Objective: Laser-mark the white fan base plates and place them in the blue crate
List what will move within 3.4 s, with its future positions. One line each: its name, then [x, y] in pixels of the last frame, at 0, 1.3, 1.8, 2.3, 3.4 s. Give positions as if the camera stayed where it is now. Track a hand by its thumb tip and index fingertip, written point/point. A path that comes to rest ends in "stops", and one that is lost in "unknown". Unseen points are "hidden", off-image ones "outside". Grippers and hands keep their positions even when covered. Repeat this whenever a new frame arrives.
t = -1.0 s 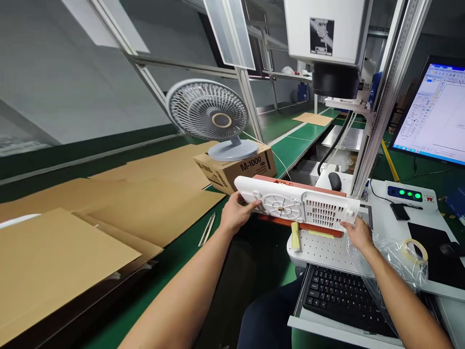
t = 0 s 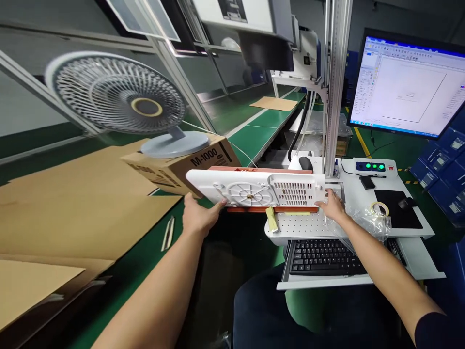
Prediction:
clear plastic bag: [368, 225] [395, 300] [374, 293] [329, 269] [330, 274]
left hand: [227, 202]/[196, 198] [360, 269]/[370, 251] unknown
right hand: [318, 203]/[324, 193] [430, 310]/[427, 311] [324, 282]/[325, 280] [330, 266]/[325, 241] [330, 270]/[331, 252]

